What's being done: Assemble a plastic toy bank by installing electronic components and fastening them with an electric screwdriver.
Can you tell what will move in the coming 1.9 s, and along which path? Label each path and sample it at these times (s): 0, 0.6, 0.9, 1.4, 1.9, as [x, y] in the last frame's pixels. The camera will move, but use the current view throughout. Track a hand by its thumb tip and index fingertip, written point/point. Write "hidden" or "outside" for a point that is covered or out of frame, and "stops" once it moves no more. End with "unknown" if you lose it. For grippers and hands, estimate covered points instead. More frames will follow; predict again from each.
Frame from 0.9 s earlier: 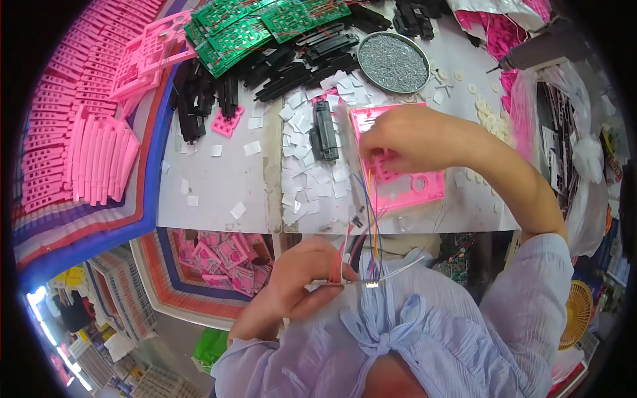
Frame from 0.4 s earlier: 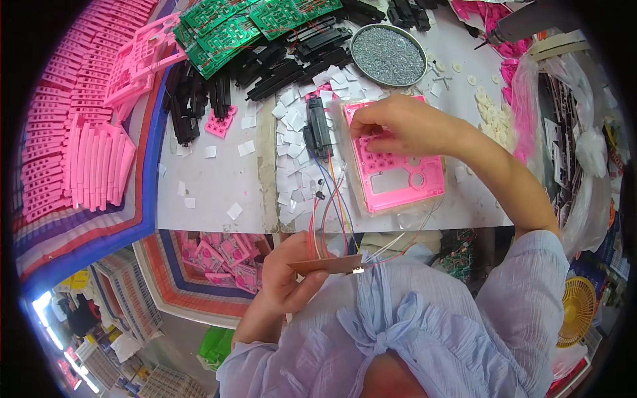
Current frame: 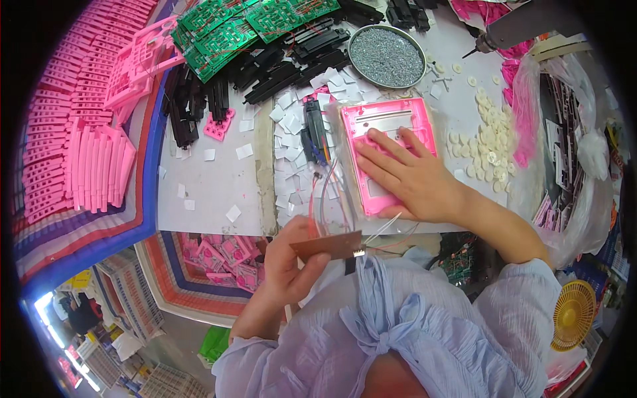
brown circuit board with wires: [327, 247] [400, 209] [390, 163] [379, 154] [373, 152]
left hand: [323, 253]/[324, 238] [385, 230]/[390, 206] [376, 237]/[379, 198] [347, 238]/[346, 205] [375, 218]/[375, 174]
right hand: [384, 201]/[363, 159] [417, 217]/[406, 203] [399, 166]/[392, 153] [387, 150]/[376, 132] [392, 172]/[381, 135]

